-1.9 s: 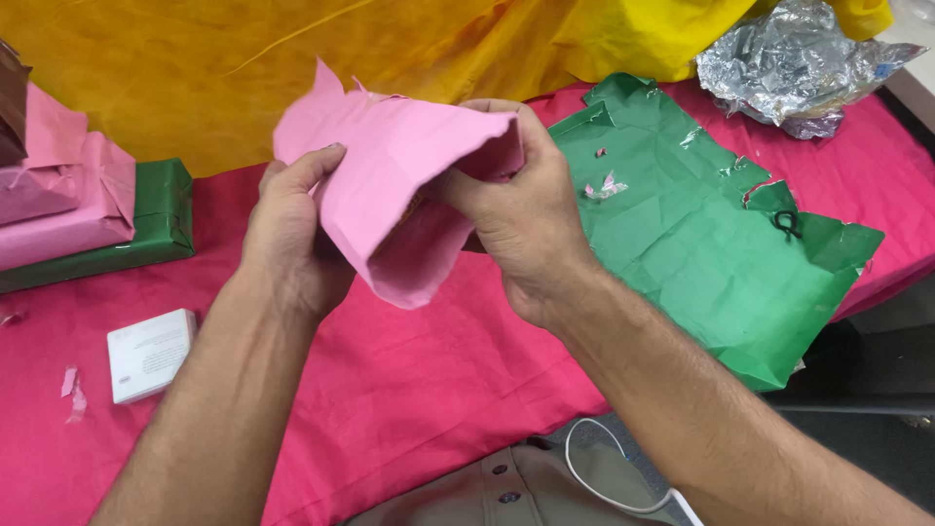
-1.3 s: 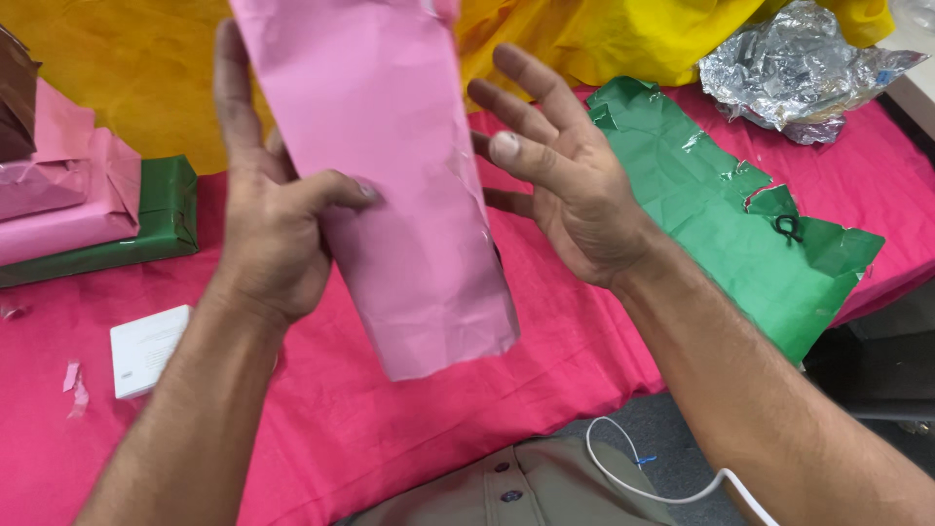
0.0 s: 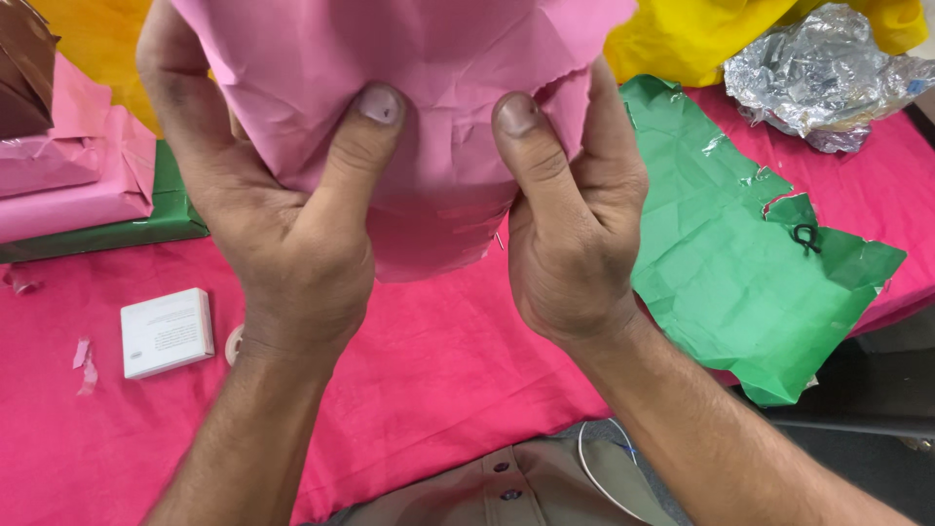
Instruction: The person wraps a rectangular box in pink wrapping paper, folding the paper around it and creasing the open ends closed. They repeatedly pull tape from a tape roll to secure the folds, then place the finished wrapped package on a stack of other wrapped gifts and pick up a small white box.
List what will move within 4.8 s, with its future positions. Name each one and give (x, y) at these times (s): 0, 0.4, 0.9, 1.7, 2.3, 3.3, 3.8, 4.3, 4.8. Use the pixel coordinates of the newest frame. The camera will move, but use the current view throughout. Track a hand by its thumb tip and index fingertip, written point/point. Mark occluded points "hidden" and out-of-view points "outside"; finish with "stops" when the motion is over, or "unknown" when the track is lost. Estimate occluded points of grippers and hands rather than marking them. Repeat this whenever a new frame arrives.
box wrapped in pink paper: (416, 124) (430, 181) (430, 216) (413, 225) (436, 235) (443, 247) (434, 258) (437, 263) (440, 232)
left hand: (379, 139)/(220, 38) (403, 142)/(311, 54) (392, 165)/(357, 104) (380, 146)/(343, 104) (394, 142)/(375, 86) (405, 170)/(410, 113) (400, 152)/(400, 141) (411, 167)/(415, 129) (441, 134)/(403, 44)
right hand: (516, 120)/(533, 50) (484, 138)/(534, 62) (475, 154)/(502, 104) (449, 187)/(437, 163) (461, 143)/(457, 111) (470, 152)/(464, 122) (457, 180)/(442, 127) (431, 173)/(433, 131) (466, 87)/(465, 68)

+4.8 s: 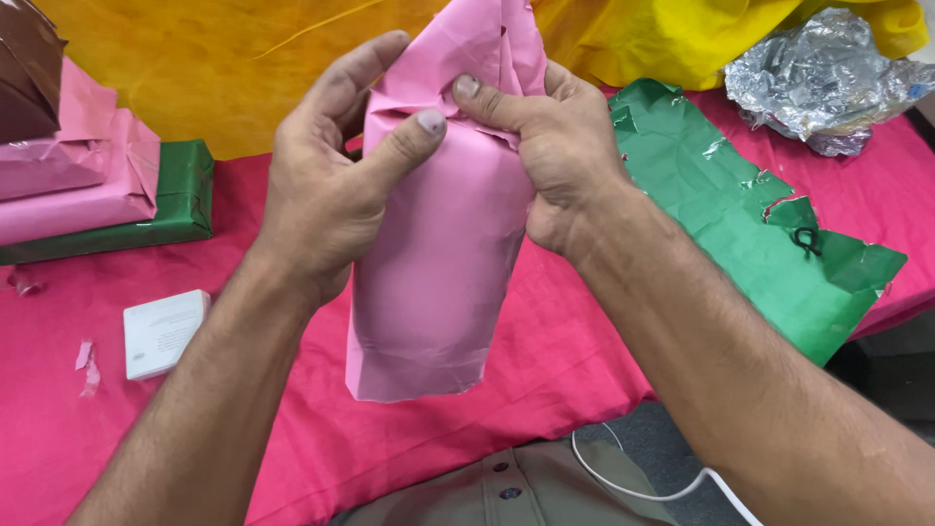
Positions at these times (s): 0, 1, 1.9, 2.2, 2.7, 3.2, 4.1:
box wrapped in pink paper: (438, 226) (361, 205) (429, 242) (432, 250) (444, 307) (462, 330) (449, 301)
left hand: (437, 128)/(399, 42) (233, 125)/(312, 102) (401, 144)/(397, 105) (406, 141)/(398, 103) (414, 169)/(407, 135) (425, 231)/(429, 202) (444, 212)/(421, 169)
right hand: (461, 83)/(460, 64) (393, 159)/(376, 111) (436, 162)/(433, 113) (428, 149)/(425, 101) (451, 159)/(434, 134) (457, 223)/(444, 203) (505, 161)/(460, 146)

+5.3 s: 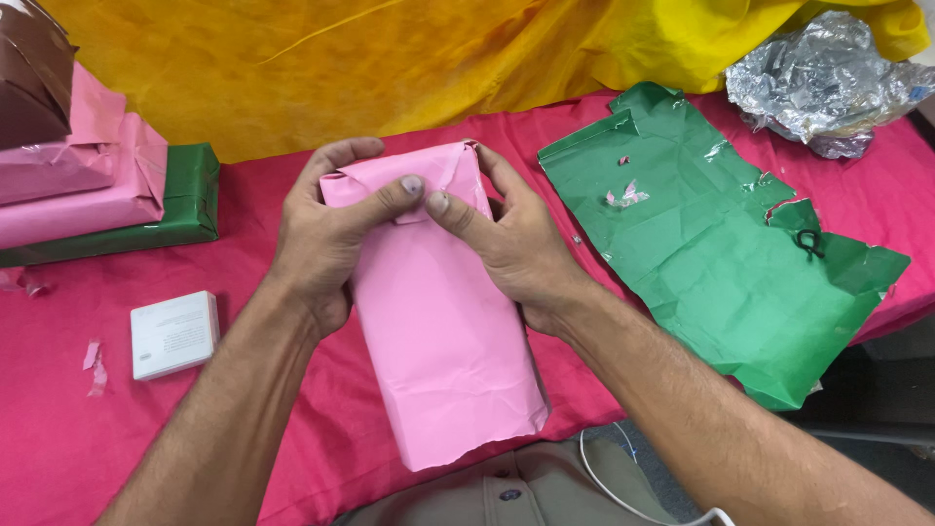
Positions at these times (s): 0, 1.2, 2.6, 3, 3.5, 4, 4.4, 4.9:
box wrapped in pink paper: (435, 300) (384, 155) (407, 169) (254, 162) (64, 269) (107, 291) (162, 295) (249, 425)
roll of clear tape: (262, 348) (262, 348) (262, 348) (262, 348) (262, 348) (262, 348) (296, 331) (386, 249)
left hand: (409, 187)/(376, 153) (255, 83)/(267, 81) (373, 93)/(292, 43) (207, 86)/(104, 41) (25, 167)/(35, 167) (89, 206)/outside (155, 214)/(76, 145) (315, 358)/(334, 279)
right hand: (437, 200)/(456, 152) (463, 182)/(464, 170) (473, 259)/(471, 225) (418, 286)/(415, 273) (303, 317)/(267, 305) (312, 318)/(305, 321) (322, 310)/(337, 306) (427, 236)/(435, 230)

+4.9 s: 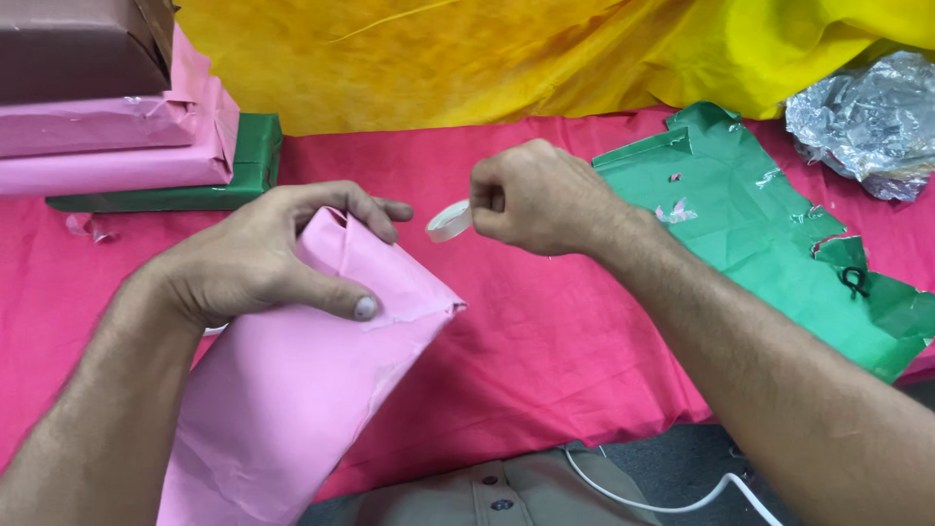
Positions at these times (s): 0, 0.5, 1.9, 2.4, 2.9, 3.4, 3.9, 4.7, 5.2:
box wrapped in pink paper: (307, 373) (367, 332) (430, 322) (462, 326) (458, 258) (441, 198) (414, 175) (409, 316) (417, 314)
roll of clear tape: (451, 221) (460, 192) (460, 146) (485, 115) (543, 159) (522, 176) (494, 166) (545, 115) (554, 132)
left hand: (377, 316)/(397, 243) (429, 293)/(457, 225) (476, 270)/(475, 189) (520, 261)/(507, 178) (486, 213)/(458, 142) (481, 188)/(452, 85) (459, 185)/(431, 95) (469, 300)/(498, 168) (481, 283)/(500, 138)
right hand: (486, 215)/(493, 211) (491, 187)/(490, 189) (484, 111)/(487, 108) (548, 48)/(539, 45) (512, 77)/(498, 74) (484, 120)/(479, 41) (476, 147)/(477, 72) (549, 99)/(547, 63) (548, 117)/(545, 83)

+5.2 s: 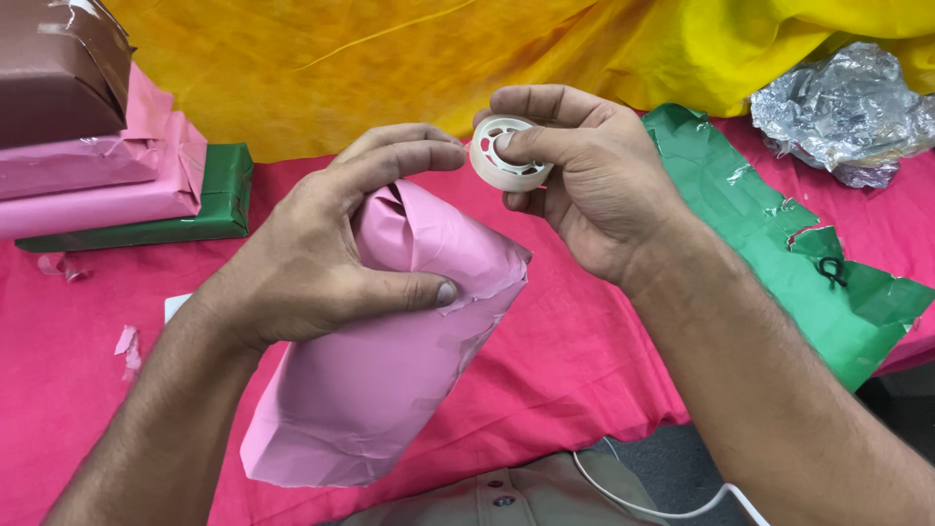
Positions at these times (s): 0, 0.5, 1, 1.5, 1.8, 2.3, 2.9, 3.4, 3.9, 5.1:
box wrapped in pink paper: (387, 339) (348, 342) (364, 306) (414, 239) (411, 240) (403, 263) (432, 261) (401, 261) (366, 263) (445, 380)
roll of clear tape: (511, 152) (541, 200) (543, 179) (498, 122) (482, 136) (471, 149) (463, 143) (457, 139) (416, 198) (432, 264)
left hand: (450, 303)/(458, 161) (421, 312)/(448, 181) (417, 275)/(438, 160) (442, 266)/(425, 151) (453, 259)/(423, 122) (451, 258)/(403, 104) (469, 269)/(447, 141) (455, 233)/(388, 125) (404, 186)/(339, 121) (400, 267)/(395, 248)
right hand: (507, 136)/(502, 103) (539, 192)/(498, 159) (500, 134)/(502, 145) (455, 135)/(459, 121) (438, 143)/(430, 132) (439, 168)/(429, 149) (464, 184)/(464, 171) (440, 182)/(433, 129) (419, 238)/(386, 153) (418, 278)/(419, 260)

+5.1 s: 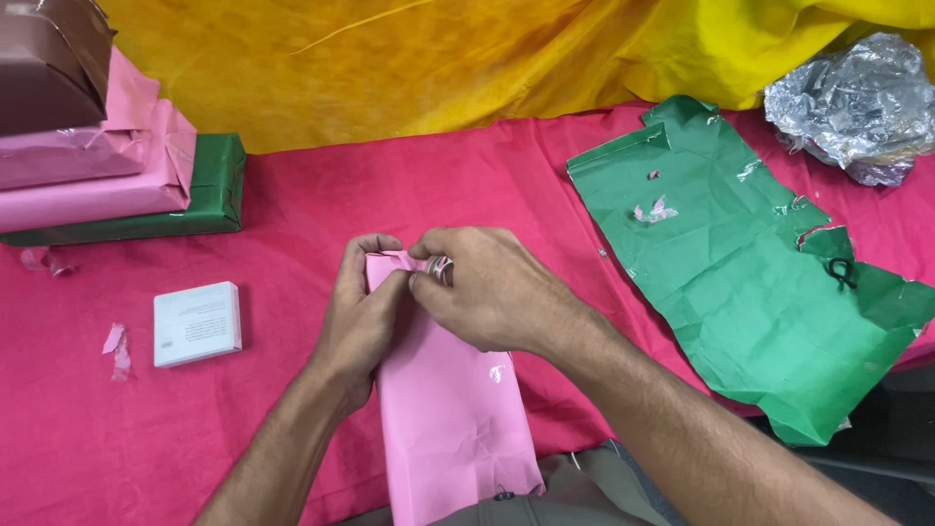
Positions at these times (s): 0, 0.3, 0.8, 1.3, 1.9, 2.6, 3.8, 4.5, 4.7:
box wrapped in pink paper: (450, 387) (436, 338) (423, 317) (424, 320) (422, 331) (443, 394) (415, 303) (402, 325) (393, 315)
roll of clear tape: (440, 269) (436, 227) (421, 237) hidden hidden hidden (435, 275) (436, 297) (426, 298)
left hand: (406, 270)/(401, 249) (375, 210)/(375, 189) (365, 198)/(364, 170) (392, 190)/(362, 170) (377, 192)/(338, 184) (404, 253)/(379, 264) (392, 176)/(352, 148) (430, 222)/(415, 208) (427, 223)/(392, 185)
right hand: (425, 284)/(426, 264) (426, 225)/(417, 206) (424, 241)/(398, 218) (431, 272)/(415, 260) (416, 261)/(386, 231) (441, 341)/(445, 339) (443, 299)/(406, 239) (429, 318)/(431, 295) (412, 320)/(411, 290)

